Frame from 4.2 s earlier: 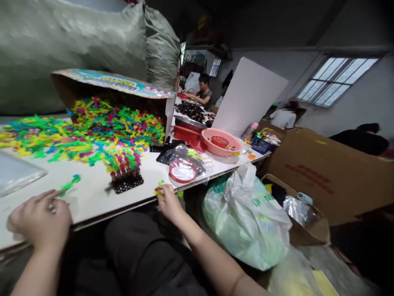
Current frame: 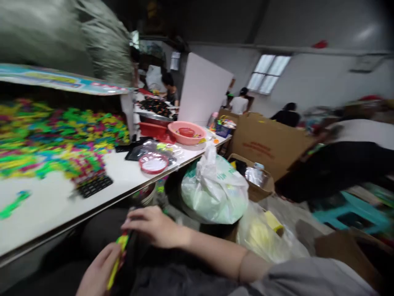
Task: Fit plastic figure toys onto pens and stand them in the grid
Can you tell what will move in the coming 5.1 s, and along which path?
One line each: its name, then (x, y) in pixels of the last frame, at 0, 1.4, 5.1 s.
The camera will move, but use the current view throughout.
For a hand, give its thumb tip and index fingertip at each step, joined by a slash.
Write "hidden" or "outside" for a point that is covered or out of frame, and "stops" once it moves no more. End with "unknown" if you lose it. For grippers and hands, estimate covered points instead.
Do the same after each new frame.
pen with yellow figure topper: (121, 248) (112, 173) hidden
right hand: (141, 232)/(125, 227) (101, 184)/(110, 177) (106, 179)/(107, 176)

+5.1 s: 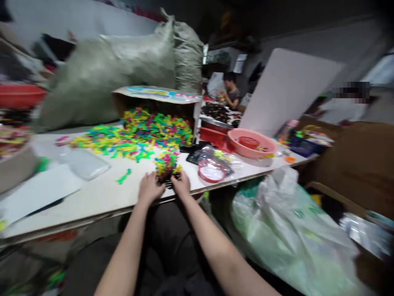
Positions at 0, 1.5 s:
black grid rack with toy pens: (167, 177) (158, 168)
left hand: (162, 184)/(155, 172) (158, 171)/(157, 170)
right hand: (172, 177)/(172, 174) (164, 167)/(162, 165)

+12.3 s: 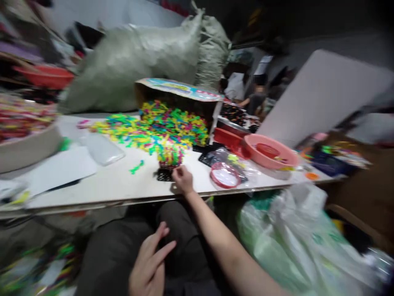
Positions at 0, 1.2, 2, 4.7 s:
pen with green figure topper: hidden (156, 216) (153, 231) (180, 231)
left hand: (161, 253)/(173, 241) (150, 223)/(151, 222) (144, 239)/(145, 242) unknown
right hand: (173, 170)/(172, 172) (179, 195)/(171, 200) (166, 215)/(168, 210) (185, 218)/(188, 217)

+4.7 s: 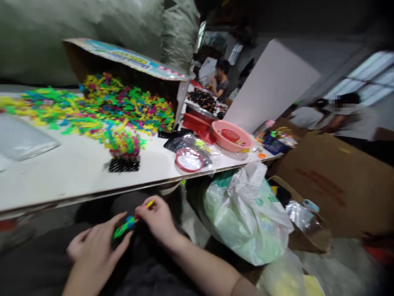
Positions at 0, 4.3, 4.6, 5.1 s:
pen with green figure topper: (132, 221) (107, 234) (105, 246) (110, 249)

